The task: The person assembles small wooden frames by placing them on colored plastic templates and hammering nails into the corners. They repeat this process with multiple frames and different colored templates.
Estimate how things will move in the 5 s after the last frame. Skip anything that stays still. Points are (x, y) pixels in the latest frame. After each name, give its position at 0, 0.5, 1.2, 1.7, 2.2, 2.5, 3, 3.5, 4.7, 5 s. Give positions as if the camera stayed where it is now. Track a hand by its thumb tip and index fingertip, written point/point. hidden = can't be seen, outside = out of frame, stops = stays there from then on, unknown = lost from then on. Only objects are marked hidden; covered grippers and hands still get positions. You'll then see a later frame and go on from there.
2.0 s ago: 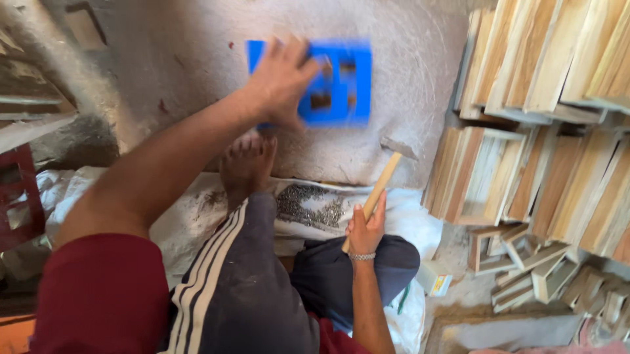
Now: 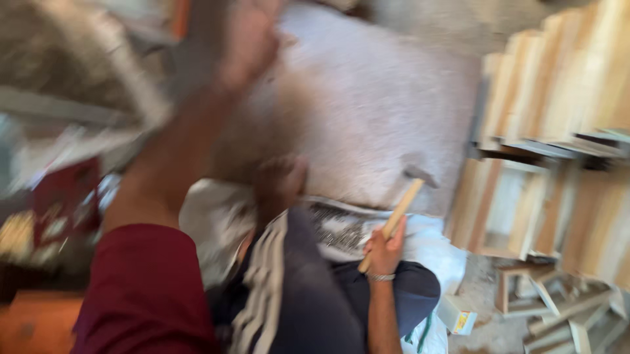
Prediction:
hammer with wooden handle: (399, 211) (436, 229) (467, 319) (467, 319) (467, 319) (428, 248) (565, 300) (446, 267) (394, 223) (432, 243)
open wooden box frame: (500, 209) (500, 209) (500, 209) (483, 225) (379, 182) (362, 165) (359, 154) (351, 158) (384, 142) (368, 128)
right hand: (375, 229)/(401, 216) (368, 213)/(383, 196) (452, 259)/(486, 258) (451, 261)/(466, 260) (379, 288)/(404, 281) (389, 266)/(406, 260) (480, 336)/(515, 333) (412, 296)/(438, 278) (373, 264)/(394, 241) (396, 268)/(423, 249)

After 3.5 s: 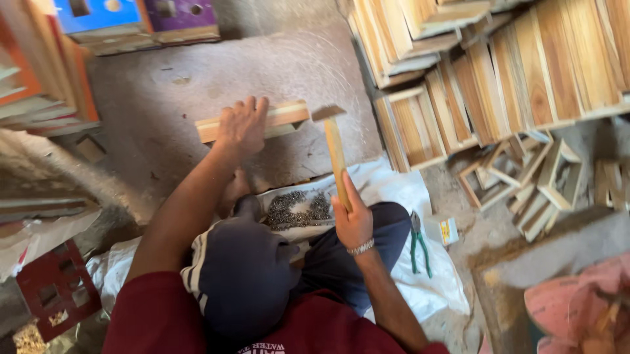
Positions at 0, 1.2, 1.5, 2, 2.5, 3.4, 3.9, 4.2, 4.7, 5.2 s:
hammer with wooden handle: (336, 152) (271, 133) (336, 150) (328, 132) (325, 131) (342, 152) (334, 104) (331, 117) stops
open wooden box frame: (254, 122) (289, 104) (272, 100) (257, 104) (257, 104) (257, 104) (257, 104) (265, 114) hidden hidden
orange cut-out panel: outside outside outside outside outside (191, 135) (255, 93) (261, 106) stops
left hand: (261, 132)/(263, 102) (249, 122)/(240, 109) (238, 105)/(229, 94) (159, 246)/(155, 247) outside (218, 181)/(203, 174) (232, 102)/(219, 92) (208, 99)/(206, 96) (211, 86)/(210, 85) (211, 89)/(208, 92)
right hand: (336, 197)/(349, 172) (289, 184)/(296, 158) (328, 189)/(345, 165) (330, 188)/(330, 174) (320, 173)/(318, 163) (335, 181)/(338, 171) (316, 137)/(331, 114) (297, 130)/(296, 97) (295, 132)/(291, 113) (295, 137)/(293, 114)

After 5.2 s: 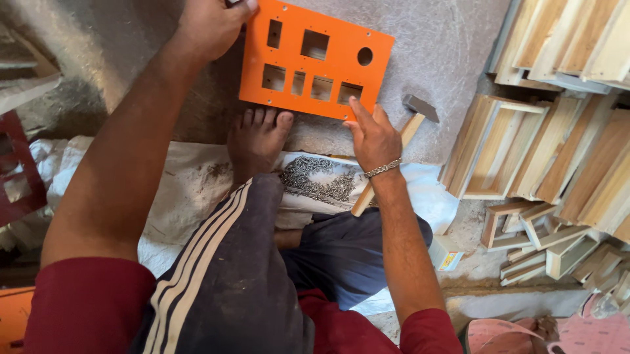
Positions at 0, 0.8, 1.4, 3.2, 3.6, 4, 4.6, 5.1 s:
hammer with wooden handle: (408, 133) (408, 133) (408, 133) (413, 153) (410, 158) (395, 120) (391, 106) (394, 104)
orange cut-out panel: (315, 61) (314, 72) (318, 79) stops
left hand: (254, 4)/(246, 4) (267, 82)/(251, 76) (309, 186)/(311, 180) (355, 44)/(345, 49) (352, 44)/(356, 44) (357, 46)/(354, 41) (361, 46)/(354, 41) (362, 45)/(350, 41)
right hand: (343, 126)/(355, 96) (346, 115)/(373, 89) (396, 233)/(418, 225) (370, 187)/(386, 174) (384, 189)/(386, 173) (374, 170)/(398, 147) (373, 157)/(395, 133) (373, 158)/(396, 135)

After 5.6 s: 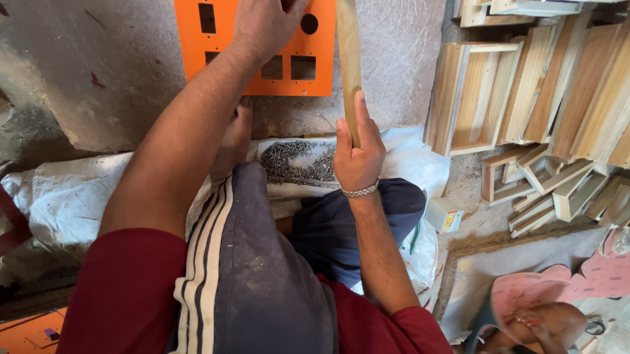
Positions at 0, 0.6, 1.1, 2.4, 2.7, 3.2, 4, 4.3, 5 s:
hammer with wooden handle: (349, 54) (343, 64) (547, 188) (383, 114) (380, 118) (384, 115) (373, 116) stops
left hand: (306, 4)/(293, 8) (307, 4)/(294, 7) (294, 9)/(294, 7) (304, 172)/(309, 165) (296, 169)/(310, 161) (319, 163)/(313, 155) (158, 73)/(162, 64) (145, 105)/(147, 106) (287, 162)/(294, 157)
right hand: (340, 124)/(360, 95) (339, 125)/(355, 97) (456, 164)/(499, 159) (370, 148)/(378, 127) (369, 153)/(376, 133) (370, 153)/(384, 136) (219, 114)/(215, 81) (214, 106)/(213, 79) (390, 164)/(399, 156)

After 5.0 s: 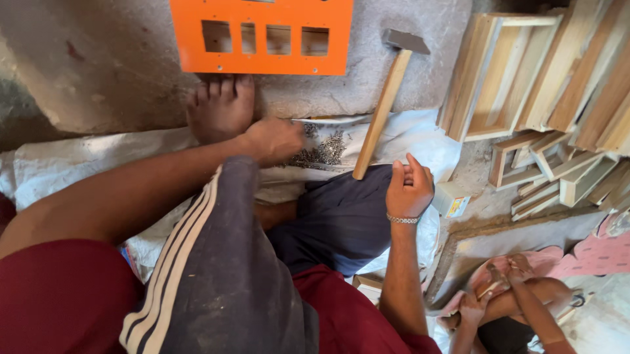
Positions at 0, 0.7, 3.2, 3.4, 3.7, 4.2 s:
hammer with wooden handle: (386, 103) (386, 103) (256, 9) (266, 9) (273, 6) outside
left hand: (288, 151)/(296, 146) (296, 160)/(297, 155) outside outside outside outside
right hand: (397, 159)/(407, 151) (391, 158)/(396, 152) (273, 82)/(279, 38) (277, 82)/(286, 37) (281, 81)/(291, 37) (286, 80)/(301, 37)

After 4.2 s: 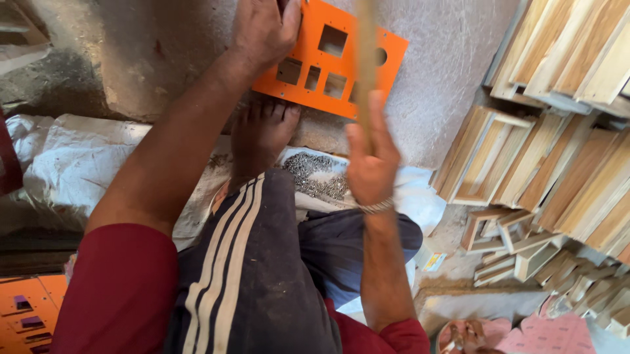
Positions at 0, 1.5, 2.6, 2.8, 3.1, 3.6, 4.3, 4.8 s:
hammer with wooden handle: (367, 59) (338, 54) (554, 231) (327, 53) (361, 58) (342, 166) (431, 118) (368, 173)
orange cut-out panel: (330, 61) (330, 61) (330, 61) (330, 61) (330, 61) (319, 49) (343, 53) (334, 71)
left hand: (296, 1)/(289, 3) (298, 2)/outside (279, 8)/outside (278, 2)/outside (277, 8)/outside outside (338, 41)/(338, 35) (352, 59)/(364, 51)
right hand: (351, 122)/(376, 92) (329, 122)/(348, 90) (488, 212)/(479, 198) (324, 118)/(340, 85) (330, 120)/(349, 94) (325, 211)/(347, 185) (398, 150)/(430, 131) (350, 203)/(373, 183)

